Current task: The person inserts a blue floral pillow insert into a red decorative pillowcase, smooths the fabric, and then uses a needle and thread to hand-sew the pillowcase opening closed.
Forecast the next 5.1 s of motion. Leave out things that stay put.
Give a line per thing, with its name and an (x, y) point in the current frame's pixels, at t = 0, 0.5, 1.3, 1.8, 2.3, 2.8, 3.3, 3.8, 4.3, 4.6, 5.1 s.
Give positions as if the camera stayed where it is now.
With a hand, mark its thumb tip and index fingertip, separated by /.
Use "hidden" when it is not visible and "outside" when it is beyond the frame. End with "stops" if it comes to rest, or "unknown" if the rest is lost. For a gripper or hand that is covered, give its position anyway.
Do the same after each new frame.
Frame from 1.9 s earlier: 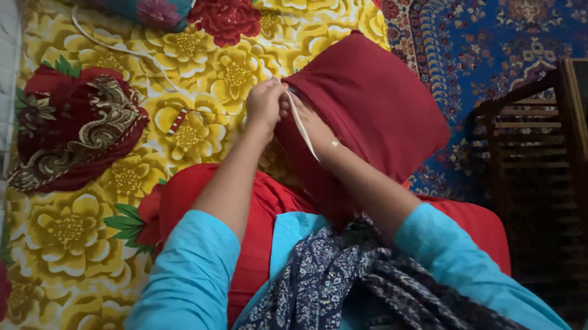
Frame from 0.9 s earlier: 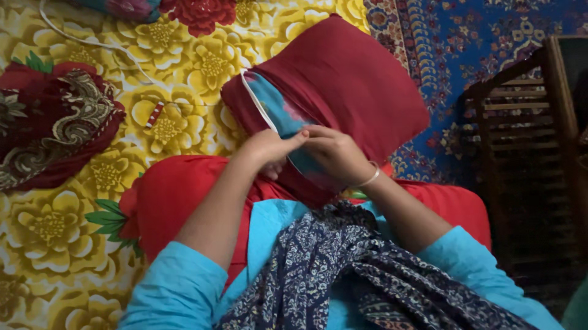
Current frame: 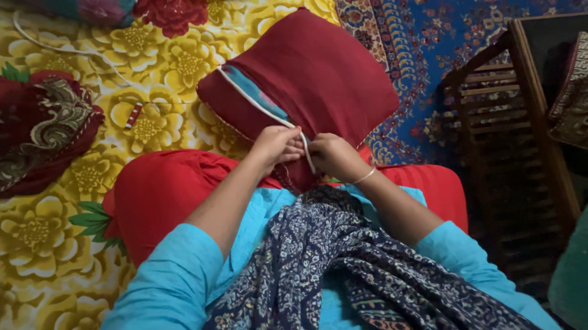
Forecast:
red pillowcase with blue floral insert: (301, 93) (302, 92) (299, 92) (298, 98) (305, 103) (302, 96) (311, 90) (307, 106) (301, 108) (290, 111) (292, 96)
left hand: (298, 128)/(302, 138) (308, 142)/(314, 148) (249, 90)/(238, 90) (236, 77)/(235, 92) (242, 81)/(251, 88) (231, 78)/(227, 86) (254, 86)/(260, 99) (247, 97)/(248, 112) (240, 105)/(240, 125) (238, 103)/(240, 122) (228, 90)/(233, 107)
right hand: (312, 162)/(309, 155) (326, 162)/(330, 162) (316, 176)/(318, 174) (281, 126)/(296, 125) (260, 95)/(267, 95) (259, 137)/(259, 133) (262, 154)/(265, 149) (271, 72)/(287, 39) (271, 56)/(281, 45) (291, 15)/(311, 13) (267, 10)/outside

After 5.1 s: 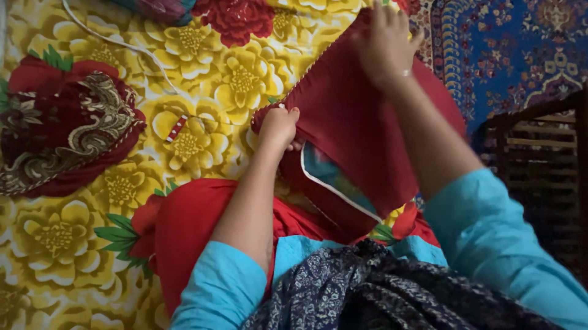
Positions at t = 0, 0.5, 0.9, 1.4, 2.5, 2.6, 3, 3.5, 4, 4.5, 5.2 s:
small red thread spool: (176, 128) (176, 128) (176, 128) (176, 128) (176, 128) (176, 128) (176, 128) (176, 128) (176, 128) (179, 127) (327, 127)
left hand: (297, 108)/(295, 124) (295, 105)/(295, 116) (292, 104)/(287, 116) (280, 97)/(282, 105) (274, 98)/(277, 109) (274, 99)/(277, 110) (278, 100)/(283, 108) (280, 99)/(287, 102) (162, 109)/(161, 113) (176, 124)/(172, 123) (307, 124)/(311, 124)
right hand: (356, 37)/(377, 2) (327, 101)/(345, 66) (353, 156)/(374, 121) (469, 129)/(459, 138) (378, 109)/(403, 80) (356, 134)/(385, 101) (360, 123)/(388, 91) (300, 175)/(317, 136) (380, 150)/(388, 143) (346, 167)/(347, 157) (365, 153)/(366, 142)

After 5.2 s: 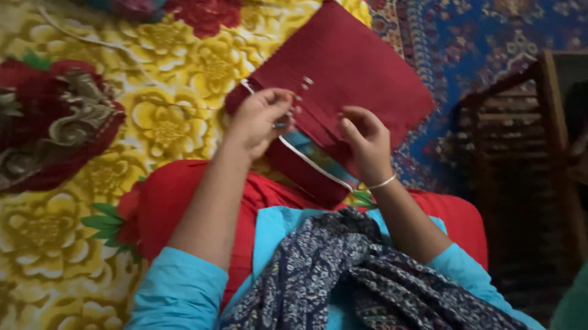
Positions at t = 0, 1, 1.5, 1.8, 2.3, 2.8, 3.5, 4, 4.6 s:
small red thread spool: (302, 92) (336, 125) (297, 134) (265, 141) hidden hidden hidden hidden hidden
left hand: (287, 99)/(291, 99) (330, 116)/(329, 118) (277, 95)/(275, 95) (283, 96)/(281, 96) (286, 104)/(285, 104) (184, 98)/(182, 98) (186, 111)/(169, 109) (193, 101)/(188, 101) (323, 102)/(321, 96)
right hand: (345, 122)/(345, 112) (344, 126)/(338, 120) (292, 113)/(285, 94) (298, 99)/(285, 95) (304, 111)/(302, 111) (312, 113)/(311, 112) (317, 121)/(316, 119) (318, 122)/(317, 120) (347, 114)/(344, 113)

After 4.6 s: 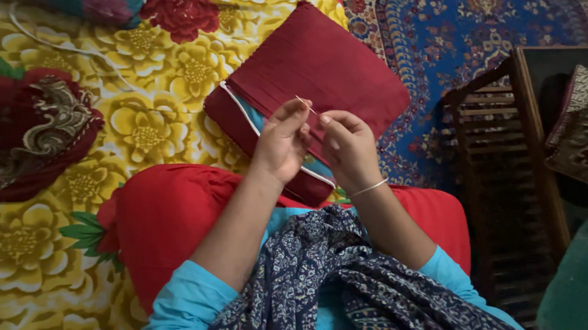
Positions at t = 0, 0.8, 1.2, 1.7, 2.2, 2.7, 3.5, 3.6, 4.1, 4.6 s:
thin sewing needle: (306, 105) hidden hidden (316, 100) (322, 110) (319, 101) (321, 102) (322, 105) (320, 109) hidden
left hand: (301, 109)/(299, 103) (311, 115)/(313, 97) (320, 125)/(321, 118) (318, 118)/(321, 108) (319, 121)/(321, 118) (315, 116)/(320, 111) (321, 119)/(329, 112) (322, 121)/(330, 114) (324, 129)/(329, 121) (319, 127)/(321, 124)
right hand: (325, 119)/(323, 118) (326, 122)/(324, 124) (333, 121)/(330, 121) (340, 117)/(336, 119) (333, 122)/(329, 123) (337, 119)/(335, 117) (344, 123)/(339, 125) (344, 125)/(339, 125) (340, 124)/(337, 126) (334, 128)/(331, 129)

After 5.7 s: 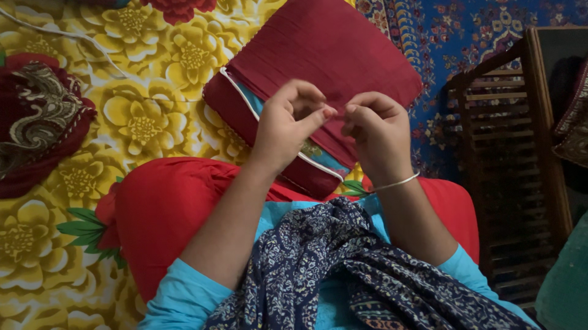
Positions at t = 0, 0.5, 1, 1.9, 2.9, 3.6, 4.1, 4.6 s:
left hand: (327, 109)/(320, 97) (329, 111)/(333, 105) (329, 107)/(330, 101) (329, 112)/(329, 103) (329, 115)/(331, 112) (329, 111)/(333, 107) (337, 118)/(339, 108) (337, 116)/(339, 109)
right hand: (353, 107)/(352, 106) (354, 109)/(353, 109) (349, 110)/(348, 109) (347, 111)/(343, 113) (342, 118)/(337, 117) (355, 111)/(354, 109) (354, 110)/(352, 108) (349, 109)/(349, 106)

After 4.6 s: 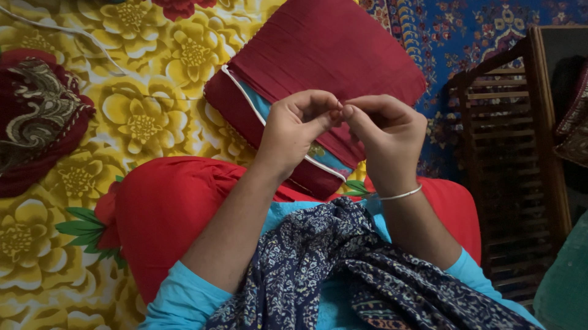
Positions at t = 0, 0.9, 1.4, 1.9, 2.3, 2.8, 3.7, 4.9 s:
left hand: (336, 114)/(339, 107) (336, 110)/(338, 106) (336, 109)/(337, 106) (335, 108)/(336, 106) (334, 109)/(336, 105) (334, 110)/(336, 106) (336, 111)/(337, 106) (325, 120)/(323, 116)
right hand: (348, 107)/(348, 104) (341, 107)/(345, 104) (339, 104)/(344, 104) (339, 105)/(343, 103) (338, 105)/(342, 103) (339, 106)/(342, 104) (339, 103)/(343, 100) (337, 125)/(334, 124)

